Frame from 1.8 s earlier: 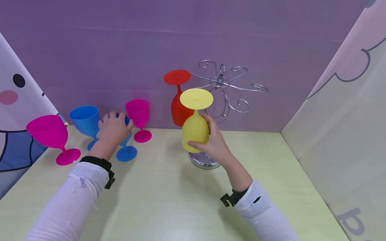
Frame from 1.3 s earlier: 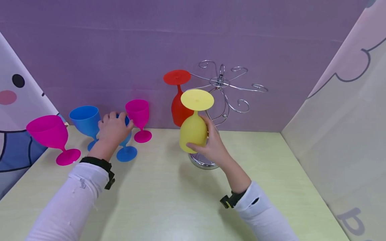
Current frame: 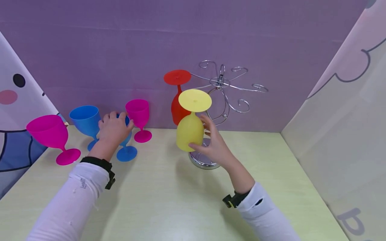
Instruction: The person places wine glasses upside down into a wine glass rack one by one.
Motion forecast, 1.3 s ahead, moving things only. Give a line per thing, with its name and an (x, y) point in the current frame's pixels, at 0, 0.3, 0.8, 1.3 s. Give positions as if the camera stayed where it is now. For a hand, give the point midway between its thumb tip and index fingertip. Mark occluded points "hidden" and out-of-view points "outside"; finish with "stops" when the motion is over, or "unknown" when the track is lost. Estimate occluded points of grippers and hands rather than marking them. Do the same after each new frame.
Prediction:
right hand: (193, 129) (197, 128) (205, 137) (215, 139)

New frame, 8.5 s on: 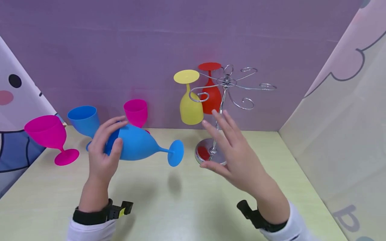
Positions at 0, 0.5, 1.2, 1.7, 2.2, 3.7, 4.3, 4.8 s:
blue plastic wine glass: (141, 145) (142, 148) (160, 157) (187, 172) (196, 171) (193, 161) stops
left hand: (126, 131) (117, 135) (133, 134) (163, 142) (174, 147) (185, 153) stops
right hand: (200, 142) (204, 155) (206, 157) (206, 159) (203, 163) (192, 166) (193, 166) unknown

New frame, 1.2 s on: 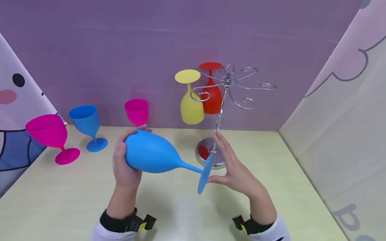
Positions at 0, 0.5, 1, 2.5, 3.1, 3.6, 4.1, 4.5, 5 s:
blue plastic wine glass: (162, 156) (188, 170) (197, 170) (194, 160) stops
left hand: (135, 133) (164, 141) (175, 146) (186, 153) (187, 156) (186, 156) (186, 155) stops
right hand: (207, 156) (207, 158) (203, 162) (193, 166) (193, 165) unknown

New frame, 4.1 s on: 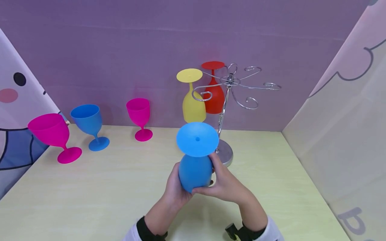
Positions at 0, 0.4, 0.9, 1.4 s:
blue plastic wine glass: (196, 161) (196, 161) (197, 161) (203, 151)
left hand: (188, 155) (189, 155) (190, 153) (171, 146)
right hand: (195, 166) (196, 166) (197, 164) (201, 156)

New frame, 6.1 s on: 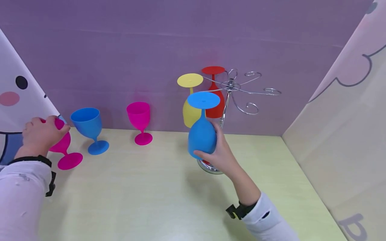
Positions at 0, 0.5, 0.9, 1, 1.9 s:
right hand: (201, 135) (203, 139) (210, 145) (211, 145) (229, 74)

